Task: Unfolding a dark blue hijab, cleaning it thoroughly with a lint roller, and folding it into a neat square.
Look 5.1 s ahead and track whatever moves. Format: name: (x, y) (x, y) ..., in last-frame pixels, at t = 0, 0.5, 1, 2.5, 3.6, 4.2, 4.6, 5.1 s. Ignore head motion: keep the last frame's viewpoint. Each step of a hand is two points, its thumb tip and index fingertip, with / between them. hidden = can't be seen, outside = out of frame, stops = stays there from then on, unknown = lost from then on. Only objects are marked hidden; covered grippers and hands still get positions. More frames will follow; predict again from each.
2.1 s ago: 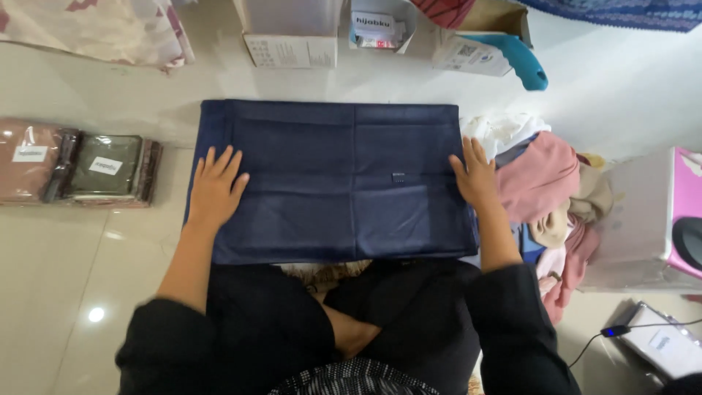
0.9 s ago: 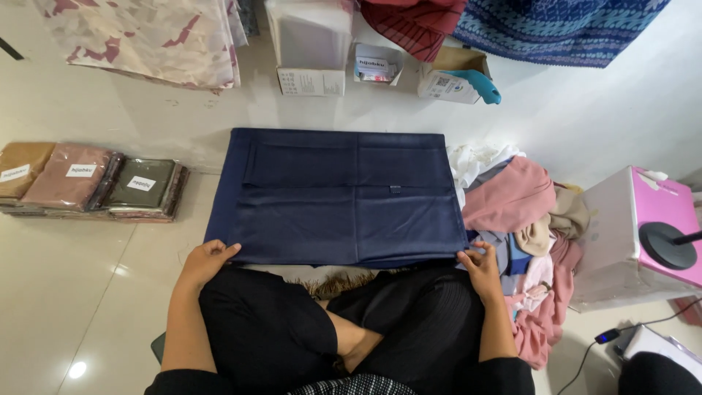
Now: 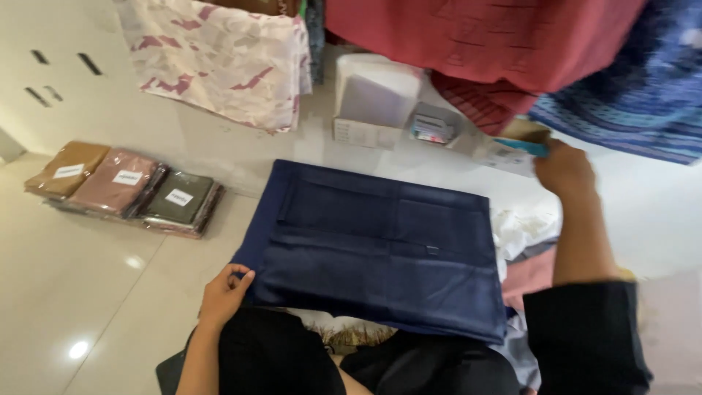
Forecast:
dark blue hijab: (382, 250) (382, 250) (382, 250) (382, 250) (382, 250) (382, 250) (382, 250) (397, 241)
teal lint roller: (529, 147) (386, 224) (385, 209) (468, 202) (533, 154) (554, 155) stops
left hand: (249, 275)/(247, 275) (303, 199)/(301, 186) (308, 192)/(306, 177) (314, 192)/(309, 177) (301, 206)/(303, 187) (346, 309)/(372, 285) (317, 296)/(339, 282) (268, 279)/(274, 274)
right hand: (540, 160)/(553, 154) (403, 235)/(404, 218) (400, 213)/(385, 202) (481, 203)/(465, 195) (546, 173)/(552, 160) (387, 310)/(375, 288) (446, 323)/(434, 299) (514, 326)/(506, 313)

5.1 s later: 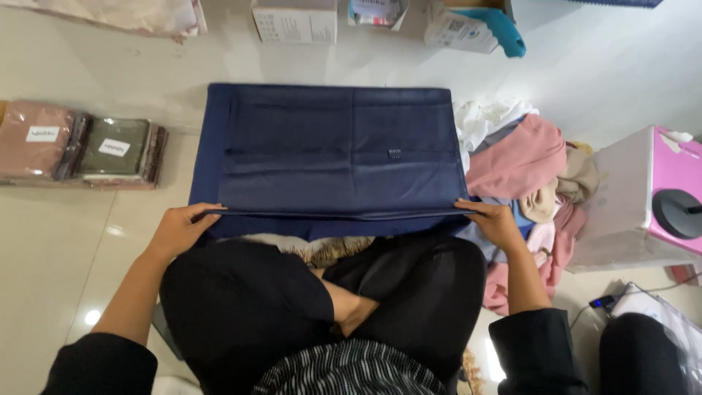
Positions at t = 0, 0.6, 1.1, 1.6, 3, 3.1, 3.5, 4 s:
dark blue hijab: (343, 154) (338, 131) (335, 140) (338, 139) (340, 139) (339, 137) (322, 111) (321, 182)
left hand: (215, 216)/(222, 211) (216, 86)/(216, 93) (227, 100)/(219, 104) (231, 98)/(223, 103) (219, 96)/(213, 96) (218, 94)/(211, 93) (185, 87)/(162, 76) (181, 130)/(171, 128)
right hand: (466, 215)/(458, 204) (452, 96)/(453, 96) (442, 106)/(445, 104) (443, 104)/(446, 103) (447, 109)/(448, 105) (448, 106)/(450, 101) (479, 96)/(472, 103) (458, 136)/(462, 135)

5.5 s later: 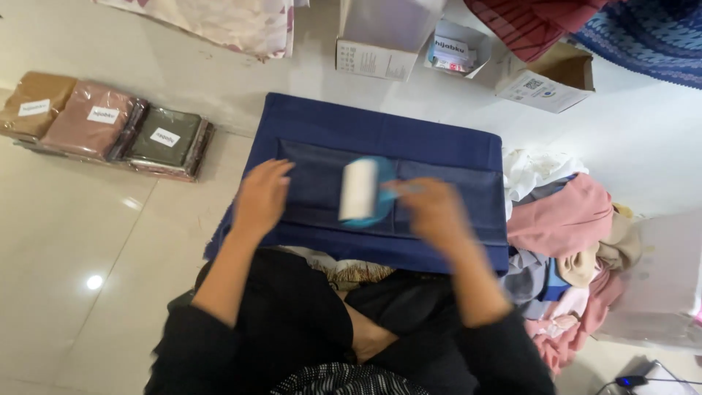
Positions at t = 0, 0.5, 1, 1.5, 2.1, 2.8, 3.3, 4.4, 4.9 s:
dark blue hijab: (386, 197) (386, 197) (386, 197) (386, 197) (386, 197) (386, 197) (386, 195) (421, 201) (420, 205)
teal lint roller: (380, 191) (402, 202) (512, 210) (382, 169) (526, 194) (575, 64) (599, 90) stops
left hand: (285, 176)/(290, 162) (307, 181)/(306, 160) (308, 178)/(307, 159) (308, 174)/(303, 153) (313, 176)/(309, 154) (275, 187)/(254, 186) (277, 172)/(265, 147) (497, 223)/(491, 177) (506, 228)/(500, 186)
right hand: (412, 201)/(399, 188) (423, 215)/(401, 199) (524, 221)/(512, 207) (395, 170)/(378, 167) (549, 203)/(524, 191) (586, 89)/(589, 70) (460, 141)/(472, 125) (540, 221)/(519, 205) (524, 221)/(514, 208)

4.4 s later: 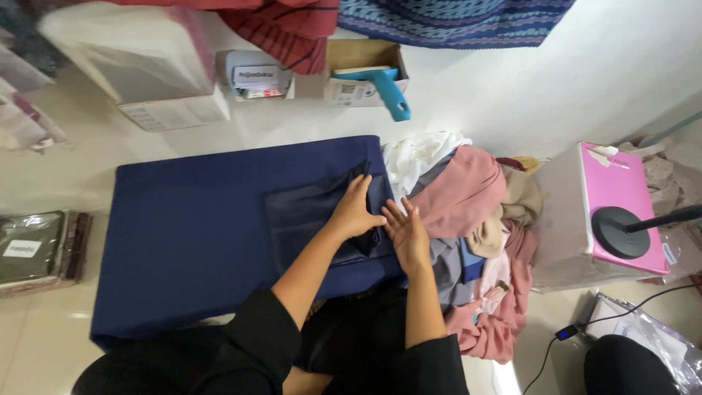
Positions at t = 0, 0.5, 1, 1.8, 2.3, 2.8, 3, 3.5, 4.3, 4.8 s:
dark blue hijab: (320, 219) (321, 224) (333, 225) (348, 220) (280, 242) (279, 268) (287, 265) (298, 246) (293, 242) (300, 205)
left hand: (385, 223)/(367, 177) (396, 223)/(381, 182) (282, 199)/(281, 186) (291, 197)/(284, 194) (212, 268)/(209, 248) (211, 325)/(219, 311) (230, 294)/(229, 286) (262, 220)/(254, 213) (260, 209)/(255, 200) (245, 229)/(249, 222)
right hand: (418, 208)/(402, 196) (407, 212)/(401, 199) (390, 234)/(395, 216) (288, 273)/(290, 256) (270, 326)/(267, 316) (293, 340)/(289, 330) (299, 324)/(304, 319) (333, 241)/(339, 238) (323, 233)/(334, 226) (342, 221)/(329, 204)

